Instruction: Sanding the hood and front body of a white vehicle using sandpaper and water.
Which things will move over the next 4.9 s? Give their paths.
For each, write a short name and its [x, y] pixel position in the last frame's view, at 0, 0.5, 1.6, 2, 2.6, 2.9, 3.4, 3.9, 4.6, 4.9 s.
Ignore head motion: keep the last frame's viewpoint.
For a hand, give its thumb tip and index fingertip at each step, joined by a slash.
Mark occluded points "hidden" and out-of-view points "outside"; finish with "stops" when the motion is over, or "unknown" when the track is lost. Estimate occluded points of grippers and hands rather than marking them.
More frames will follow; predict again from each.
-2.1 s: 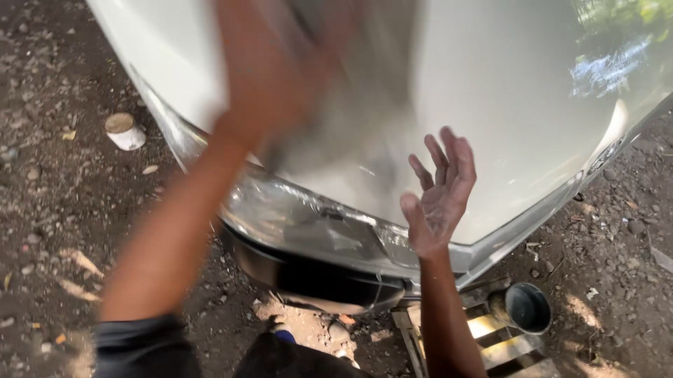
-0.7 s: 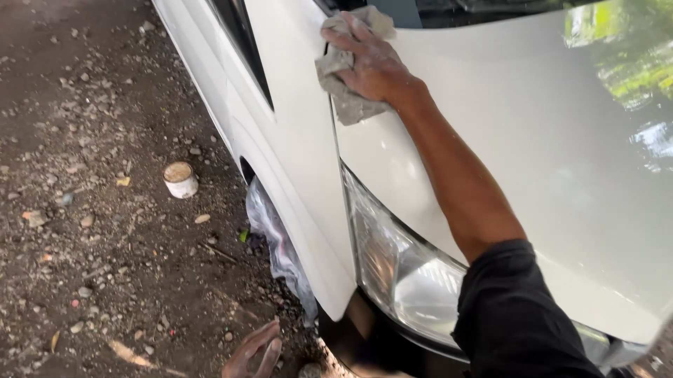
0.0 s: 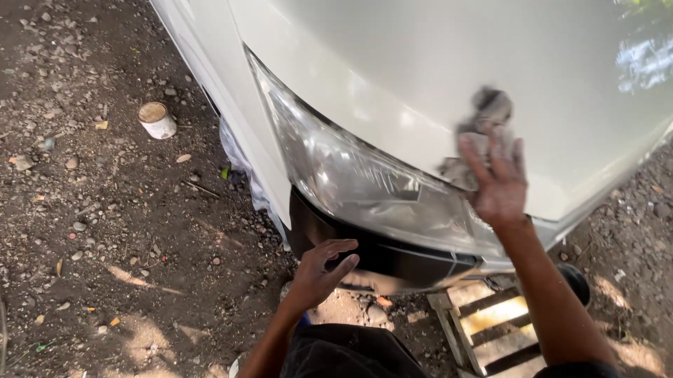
gray wiping cloth: [480, 136] [378, 228] [493, 168] [568, 197] [573, 199] [567, 183] [651, 120] [659, 126] [597, 174] [544, 204]
left hand: [355, 260]/[354, 245] [355, 221]/[378, 201] [517, 191]/[516, 170] [566, 213]/[564, 202] [598, 265]/[593, 201] [595, 220]/[607, 183] [664, 154]/outside [665, 164]/[648, 153] [596, 214]/[593, 202] [524, 228]/[536, 229]
right hand: [455, 178]/[460, 137] [381, 277]/[376, 218] [591, 317]/[596, 289] outside/[652, 364] [596, 356]/[585, 336] [600, 337]/[589, 321] [618, 334]/[604, 322] [617, 373]/[603, 367] [607, 345]/[592, 334] [575, 339]/[558, 322]

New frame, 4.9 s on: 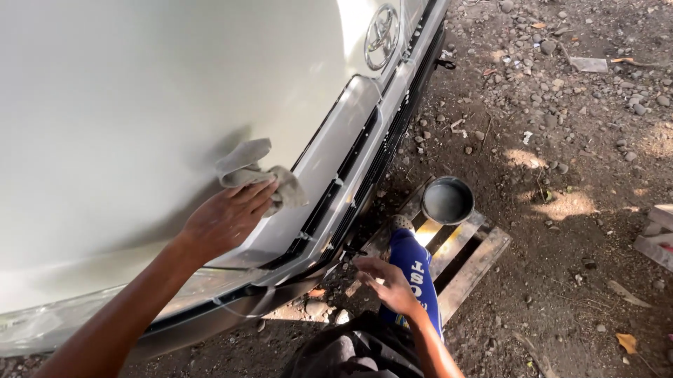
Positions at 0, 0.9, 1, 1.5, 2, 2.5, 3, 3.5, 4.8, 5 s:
gray wiping cloth: [259, 176] [375, 34] [366, 59] [255, 265] [401, 348] outside outside outside [365, 344] [406, 312]
left hand: [244, 214]/[264, 204] [369, 304]/[357, 283] [355, 314]/[345, 301] [254, 299]/[267, 271] [399, 333]/[421, 314] outside outside outside [374, 330]/[376, 328] [393, 296]/[391, 290]
right hand: [364, 276]/[358, 262] [373, 41]/[371, 32] [358, 77]/[361, 66] [256, 263]/[245, 243] [402, 362]/[415, 294] outside outside outside [531, 339]/[538, 323] [481, 287]/[474, 272]

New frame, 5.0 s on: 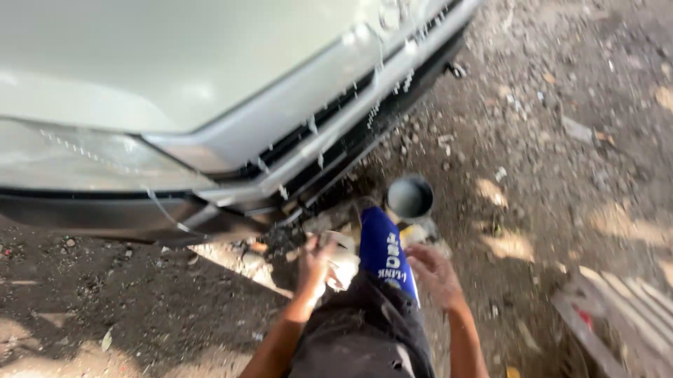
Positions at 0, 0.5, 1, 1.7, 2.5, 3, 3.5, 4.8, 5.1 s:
gray wiping cloth: [339, 260] [410, 69] outside outside outside outside outside outside outside
left hand: [332, 241]/[333, 238] [449, 46]/[442, 42] outside [17, 24]/outside [26, 48]/outside unknown
right hand: [414, 261]/[413, 249] [430, 99]/[409, 96] [428, 4]/[405, 7] outside outside outside outside outside outside

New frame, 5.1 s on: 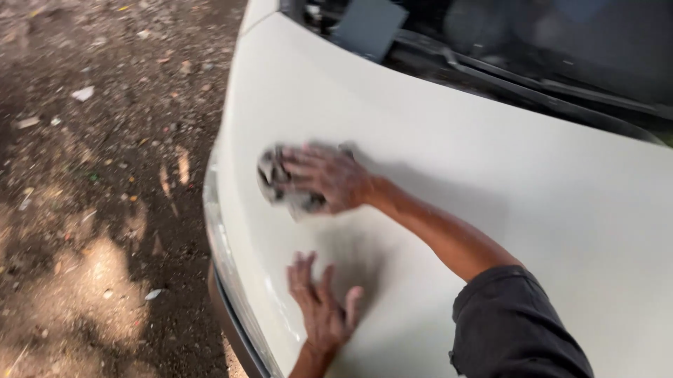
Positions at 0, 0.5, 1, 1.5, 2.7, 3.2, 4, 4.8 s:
gray wiping cloth: [300, 178] [590, 287] [579, 178] [357, 274] [318, 212] [672, 249] outside outside
left hand: [358, 286]/[330, 262] [332, 248]/[312, 230] [348, 235]/[325, 223] [291, 323]/[254, 297] [314, 205]/[308, 197] [629, 274]/[650, 251] outside outside
right hand: [301, 217]/[275, 185] [601, 321]/[611, 295] [561, 178]/[589, 162] [336, 324]/[319, 277] outside outside outside outside

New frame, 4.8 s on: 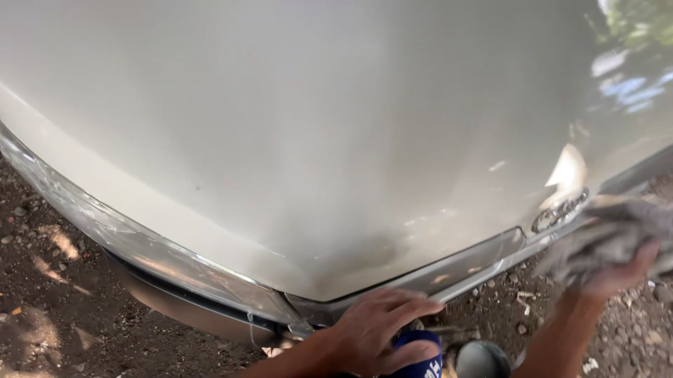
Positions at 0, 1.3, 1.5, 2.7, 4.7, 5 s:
gray wiping cloth: [608, 239] [378, 278] outside [424, 367] [26, 205] outside
dark folded sandpaper: hidden hidden hidden [499, 347] hidden outside
left hand: [430, 353]/[439, 306] outside/[307, 355] outside/[363, 371] [430, 354]/[422, 347] outside/[45, 199] outside
right hand: [646, 235]/[603, 213] [360, 293]/[382, 273] outside [494, 343]/[500, 338] unknown

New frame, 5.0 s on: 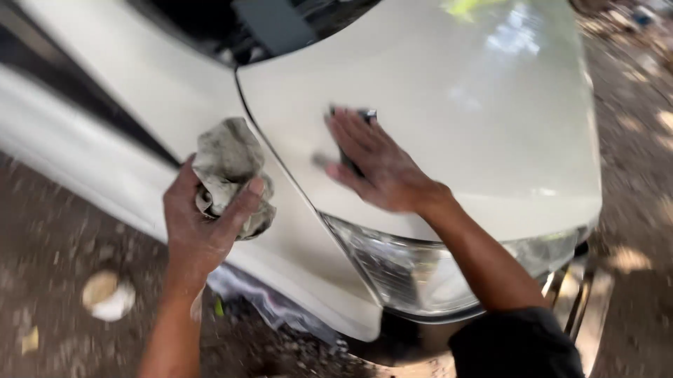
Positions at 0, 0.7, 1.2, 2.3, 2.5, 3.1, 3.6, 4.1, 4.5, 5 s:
gray wiping cloth: [233, 176] [271, 24] [269, 30] [264, 26] [261, 25] [261, 31] [270, 32] [263, 30] [266, 26] [273, 30]
dark folded sandpaper: [352, 136] [420, 108] [372, 103] [467, 137] [407, 119] [373, 94] [393, 73] [325, 91] [353, 55] [411, 137]
left hand: [253, 188]/[238, 164] [285, 39]/[261, 16] [283, 52]/[264, 29] [276, 45]/[261, 27] [275, 43]/[261, 22] [276, 49]/[261, 24] [279, 50]/[266, 27] [273, 47]/[259, 22] [273, 53]/[262, 27] [277, 54]/[264, 30]
right hand: [341, 156]/[343, 110] [397, 110]/[412, 85] [363, 116]/[375, 92] [464, 157]/[475, 149] [406, 137]/[418, 110] [354, 116]/[361, 92] [360, 86]/[388, 69] [307, 96]/[345, 67] [330, 72]/[369, 53] [377, 146]/[393, 121]

